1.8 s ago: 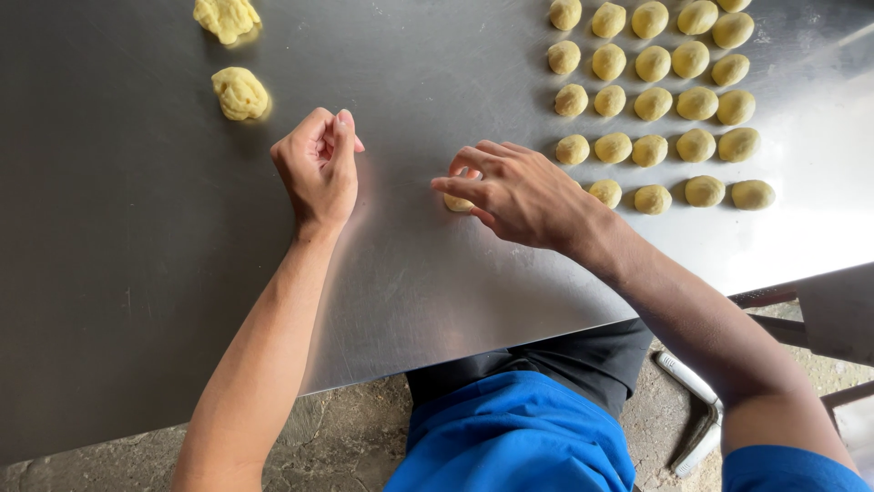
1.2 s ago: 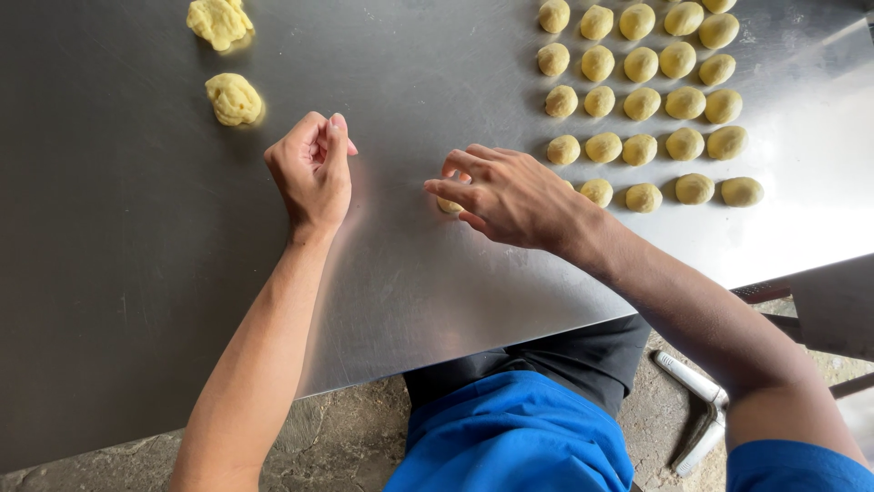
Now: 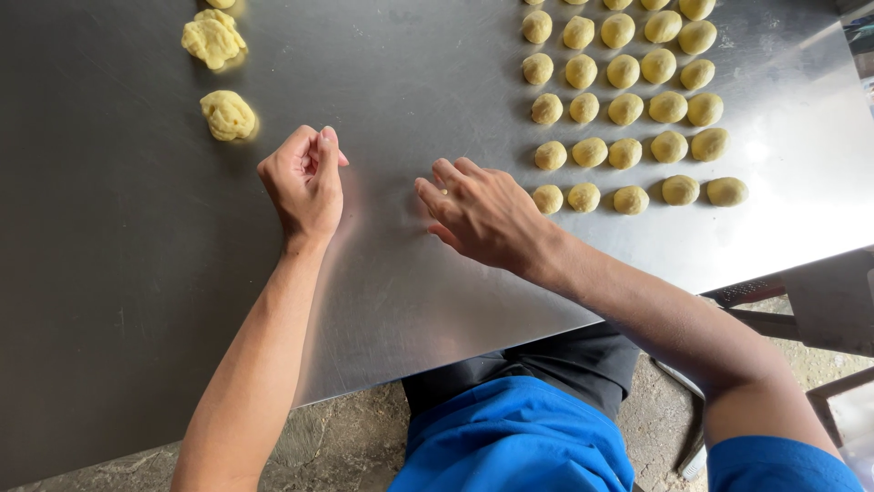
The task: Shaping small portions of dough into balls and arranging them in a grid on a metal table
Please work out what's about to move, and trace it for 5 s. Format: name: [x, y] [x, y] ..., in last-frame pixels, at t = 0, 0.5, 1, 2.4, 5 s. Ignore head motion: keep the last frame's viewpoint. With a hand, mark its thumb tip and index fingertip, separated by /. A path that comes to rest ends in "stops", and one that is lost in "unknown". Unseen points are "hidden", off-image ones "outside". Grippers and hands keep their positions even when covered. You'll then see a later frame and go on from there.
right hand: [441, 232]/[440, 205] [444, 232]/[438, 204] [448, 229]/[442, 205] [447, 208]/[450, 213] unknown

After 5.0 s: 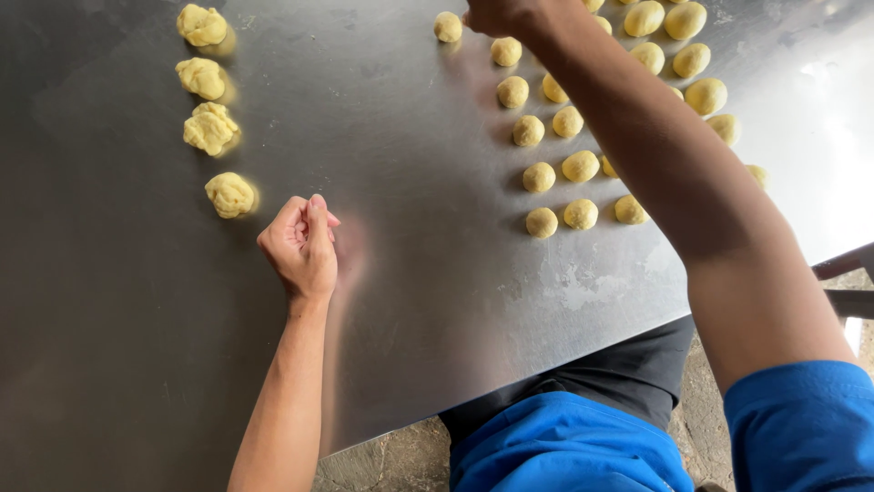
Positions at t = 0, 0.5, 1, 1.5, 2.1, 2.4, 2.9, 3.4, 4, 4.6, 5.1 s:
yellow dough lump: [231, 194] [231, 194] [231, 194] [231, 194] [221, 198] [273, 217] [400, 262] hidden hidden hidden hidden
left hand: [313, 198]/[333, 227] [310, 196]/[328, 233] [312, 198]/[326, 234] [311, 200]/[327, 231] [342, 217]/[338, 237] [340, 222]/[340, 227] [341, 204]/[344, 239] [336, 204]/[343, 235] [312, 200]/[330, 227] [302, 195]/[325, 224] [298, 197]/[320, 227]

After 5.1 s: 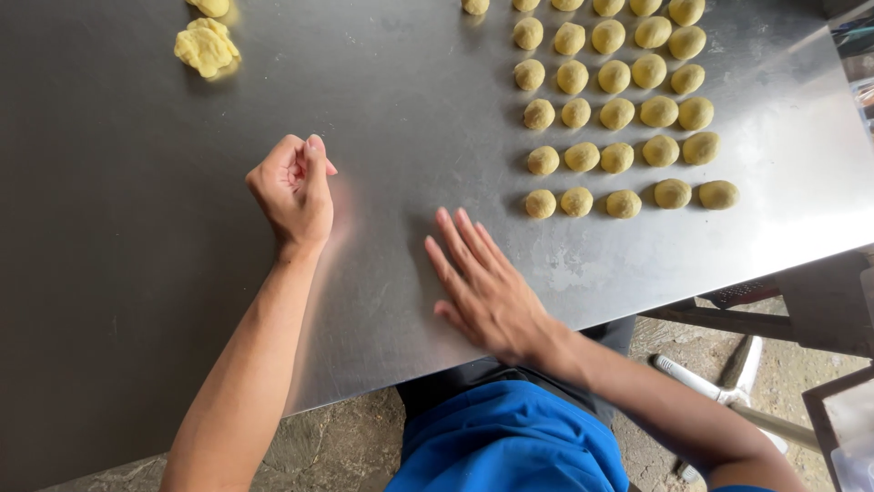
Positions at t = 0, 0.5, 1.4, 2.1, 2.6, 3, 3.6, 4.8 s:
left hand: [308, 139]/[324, 176] [317, 143]/[331, 181] [323, 110]/[320, 145] [330, 113]/[314, 157] [328, 118]/[326, 152] [320, 115]/[321, 151] [317, 114]/[322, 152] [309, 112]/[317, 148]
right hand: [430, 307]/[423, 241] [403, 272]/[395, 188] [406, 374]/[412, 262] [394, 356]/[375, 273] [419, 318]/[422, 229] [393, 223]/[393, 150] [397, 211]/[388, 147] [371, 243]/[367, 154]

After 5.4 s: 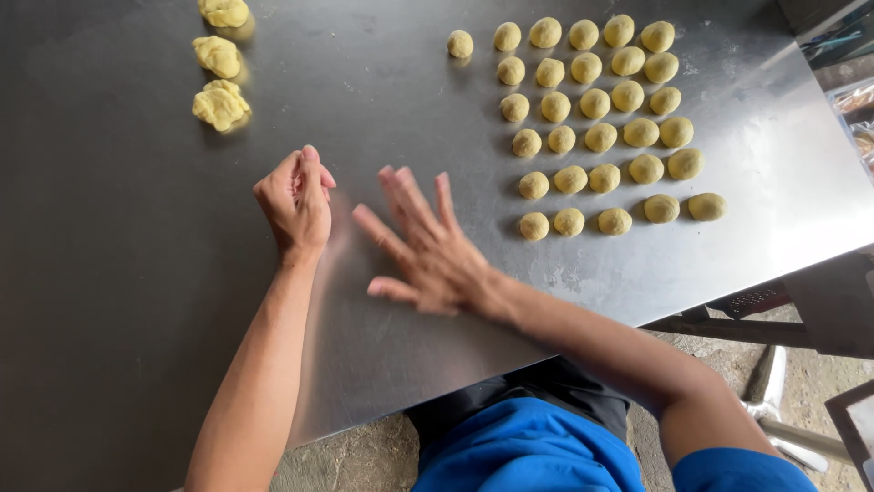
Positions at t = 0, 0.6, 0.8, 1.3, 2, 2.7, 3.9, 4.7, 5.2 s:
left hand: [305, 151]/[326, 191] [299, 152]/[326, 190] [299, 150]/[326, 188] [298, 148]/[324, 188] [298, 149]/[325, 186] [295, 149]/[320, 190] [303, 146]/[326, 186] [478, 220]/[473, 174] [460, 195]/[428, 134]
right hand: [367, 291]/[354, 209] [364, 318]/[341, 238] [410, 285]/[410, 196] [348, 293]/[330, 211] [361, 286]/[351, 198] [351, 285]/[339, 197] [387, 376]/[375, 277] [468, 350]/[479, 348] [467, 382]/[479, 354]

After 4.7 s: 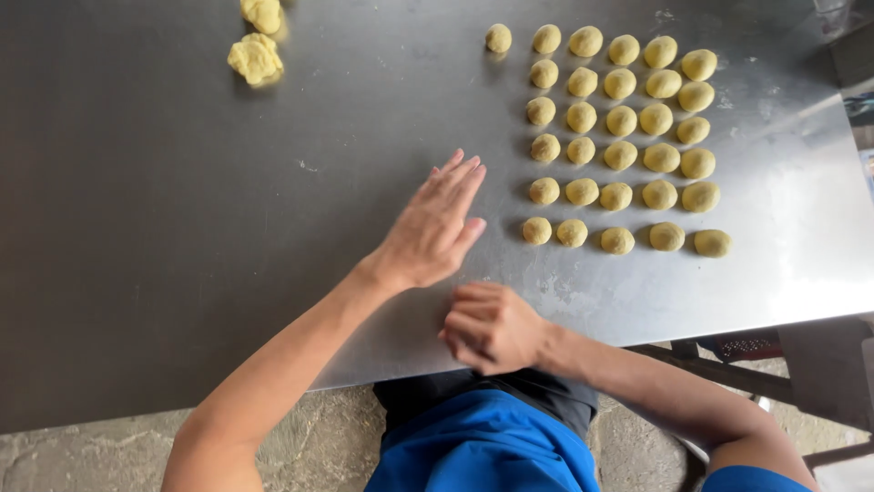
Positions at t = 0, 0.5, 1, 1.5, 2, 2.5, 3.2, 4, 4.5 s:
left hand: [479, 219]/[483, 173] [468, 192]/[448, 126] [463, 140]/[433, 80] [487, 166]/[458, 109] [470, 251]/[454, 190] [447, 171]/[425, 116] [451, 176]/[440, 124] [479, 238]/[466, 174] [457, 168]/[455, 118]
right hand: [444, 341]/[456, 341] [438, 371]/[455, 347] [453, 361]/[459, 345] [453, 356]/[463, 346] stops

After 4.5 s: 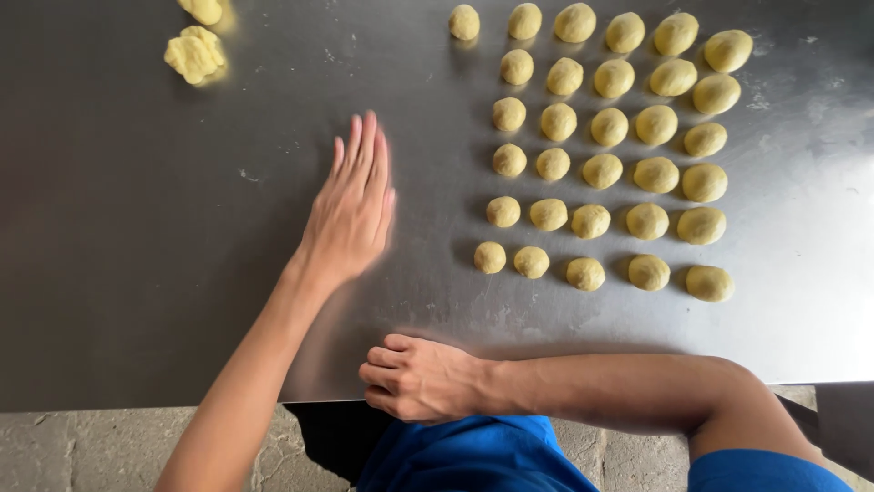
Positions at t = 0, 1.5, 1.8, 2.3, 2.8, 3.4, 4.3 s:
left hand: [389, 190]/[384, 134] [387, 199]/[363, 139] [443, 255]/[421, 189] [384, 248]/[363, 186] [413, 165]/[378, 101] [440, 168]/[413, 98] [376, 238]/[368, 181]

